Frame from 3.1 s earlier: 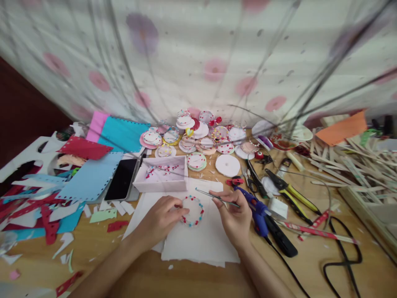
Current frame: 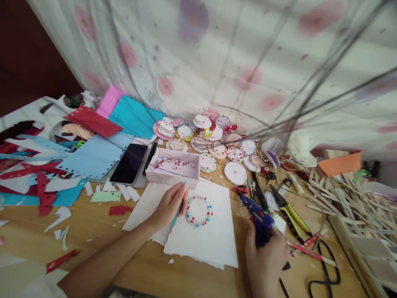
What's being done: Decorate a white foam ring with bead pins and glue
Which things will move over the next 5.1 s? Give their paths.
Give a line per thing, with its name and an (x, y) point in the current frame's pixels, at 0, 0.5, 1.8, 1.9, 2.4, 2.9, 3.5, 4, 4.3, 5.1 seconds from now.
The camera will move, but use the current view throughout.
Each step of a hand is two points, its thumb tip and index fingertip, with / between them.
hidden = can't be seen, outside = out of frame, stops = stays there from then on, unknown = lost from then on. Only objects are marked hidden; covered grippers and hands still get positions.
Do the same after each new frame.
teal tweezers: (179, 207) (183, 208) (184, 205) (184, 205) (183, 205) (183, 205) (185, 207) (205, 221) (232, 228) (230, 200)
blue hot glue gun: (259, 217) (272, 200) (228, 199) (229, 199) (228, 199) (227, 199) (265, 220) (259, 222) stops
blue bead pin: (185, 183) (193, 191) (197, 194) (197, 194) (197, 194) (197, 195) (196, 194) (209, 187) (225, 191) (208, 195)
left hand: (186, 186)/(184, 201) (193, 192)/(189, 205) (197, 197)/(190, 210) (197, 197)/(190, 210) (196, 198)/(190, 210) (196, 197)/(190, 210) (196, 194)/(190, 206) (213, 191)/(212, 205) (237, 195)/(234, 211) (197, 199)/(197, 201)
right hand: (252, 227)/(267, 226) (251, 201)/(265, 207) (225, 204)/(229, 202) (225, 204)/(229, 202) (225, 204)/(229, 201) (224, 205)/(228, 200) (257, 223)/(265, 225) (265, 246)/(280, 252) (230, 218)/(225, 216) (224, 197)/(226, 199)

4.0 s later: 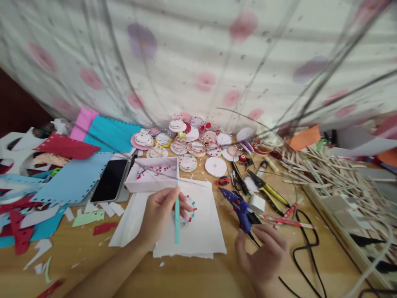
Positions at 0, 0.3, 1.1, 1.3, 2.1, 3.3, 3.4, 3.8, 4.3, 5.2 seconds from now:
teal tweezers: (177, 217) (203, 216) (206, 193) stops
blue bead pin: (178, 185) (194, 185) (186, 193) (185, 194) (184, 193) (184, 196) (184, 196) (185, 196) (184, 197) (180, 200)
left hand: (181, 188)/(184, 201) (202, 187)/(204, 202) (178, 200)/(179, 202) (178, 200)/(179, 204) (178, 200)/(179, 203) (177, 201)/(179, 206) (177, 201)/(179, 205) (177, 201)/(178, 206) (177, 201)/(179, 205) (174, 199)/(178, 196)
right hand: (240, 227)/(249, 228) (204, 209)/(195, 208) (200, 192)/(202, 193) (198, 195)/(199, 195) (198, 194)/(199, 194) (198, 192)/(200, 194) (198, 192)/(201, 194) (200, 191)/(203, 192) (198, 192)/(201, 193) (199, 198)/(201, 194)

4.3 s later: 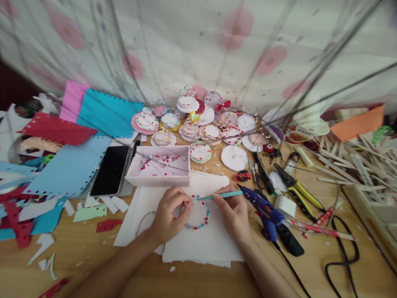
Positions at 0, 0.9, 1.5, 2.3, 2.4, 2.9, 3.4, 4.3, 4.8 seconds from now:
teal tweezers: (222, 195) (224, 200) (227, 199) (216, 205) (215, 207) (217, 208) (215, 206) (215, 158) (184, 161)
left hand: (189, 202)/(191, 208) (186, 201)/(191, 198) (187, 203)/(189, 206) (180, 199)/(184, 198) (180, 199)/(185, 199) (137, 186)/(146, 196) (170, 190)/(169, 191) stops
right hand: (216, 193)/(218, 195) (218, 204)/(221, 199) (226, 200)/(225, 198) (213, 211)/(211, 205) (212, 213)/(209, 209) (213, 210)/(211, 205) (211, 208)/(210, 206) (203, 162)/(209, 159) (182, 162)/(180, 163)

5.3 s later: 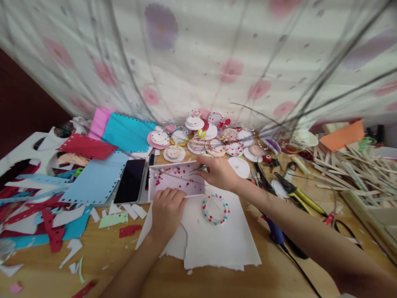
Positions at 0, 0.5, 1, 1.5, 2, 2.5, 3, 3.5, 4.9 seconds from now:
teal tweezers: (200, 170) (208, 168) (202, 177) (201, 174) (213, 171) (225, 176) (255, 202) (254, 209) (236, 213)
left hand: (184, 194)/(185, 199) (185, 195)/(185, 198) (185, 194)/(185, 199) (185, 194)/(185, 198) (185, 195)/(185, 198) (185, 194)/(185, 194) (205, 205)/(206, 195) (217, 225)/(215, 196) (208, 209)/(212, 207)
right hand: (197, 172)/(196, 170) (204, 171)/(203, 172) (198, 179)/(196, 180) (201, 175)/(197, 178) (210, 171)/(208, 172) (216, 175)/(221, 177) (246, 200)/(252, 204) (249, 210)/(256, 215) (233, 213)/(239, 217)

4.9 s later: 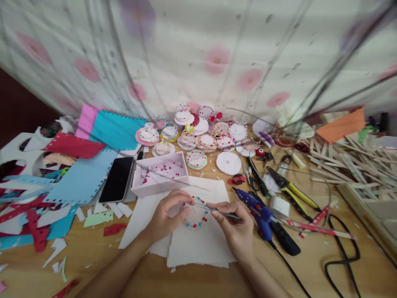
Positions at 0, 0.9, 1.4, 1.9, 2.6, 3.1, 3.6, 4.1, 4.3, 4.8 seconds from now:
teal tweezers: (218, 211) (216, 218) (222, 212) (218, 218) (222, 215) (219, 221) (216, 218) (217, 218) (227, 222) (189, 257)
red bead pin: hidden hidden hidden (190, 215) (189, 214) (189, 214) (190, 214) (190, 214) (197, 206) (173, 217)
left hand: (189, 207)/(194, 205) (184, 211)/(191, 217) (173, 201)/(177, 212) (184, 217)/(184, 225) (184, 216)/(185, 223) (184, 216)/(191, 214) (185, 214)/(191, 215) (185, 214)/(190, 215) (186, 213)/(193, 220) (184, 226)/(191, 255)
right hand: (214, 211)/(220, 216) (209, 219)/(217, 222) (217, 213)/(225, 214) (215, 221)/(220, 224) (216, 216)/(220, 221) (214, 221)/(222, 225) (212, 219)/(220, 220) (212, 218)/(220, 222) (223, 222)/(230, 229) (211, 291)/(205, 280)

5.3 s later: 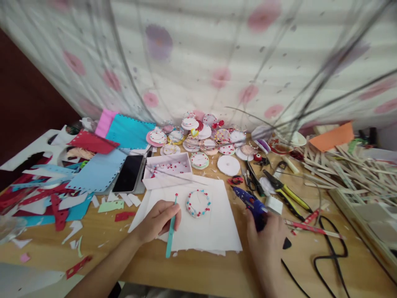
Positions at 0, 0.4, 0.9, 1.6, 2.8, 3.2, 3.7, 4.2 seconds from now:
teal tweezers: (172, 228) (177, 212) (178, 205) stops
blue hot glue gun: (254, 206) (260, 184) (226, 184) (219, 187) (219, 187) (219, 187) (219, 188) (247, 183)
red bead pin: (176, 195) (183, 185) (189, 184) (192, 188) stops
left hand: (179, 205)/(174, 228) (185, 194)/(179, 212) (189, 191)/(180, 208) (191, 194)/(181, 210) stops
right hand: (247, 211)/(260, 211) (258, 191)/(259, 192) (219, 190)/(226, 183) (217, 194)/(221, 186) (217, 194)/(221, 185) (217, 194)/(221, 184) (217, 194)/(222, 185) (242, 188)/(246, 185)

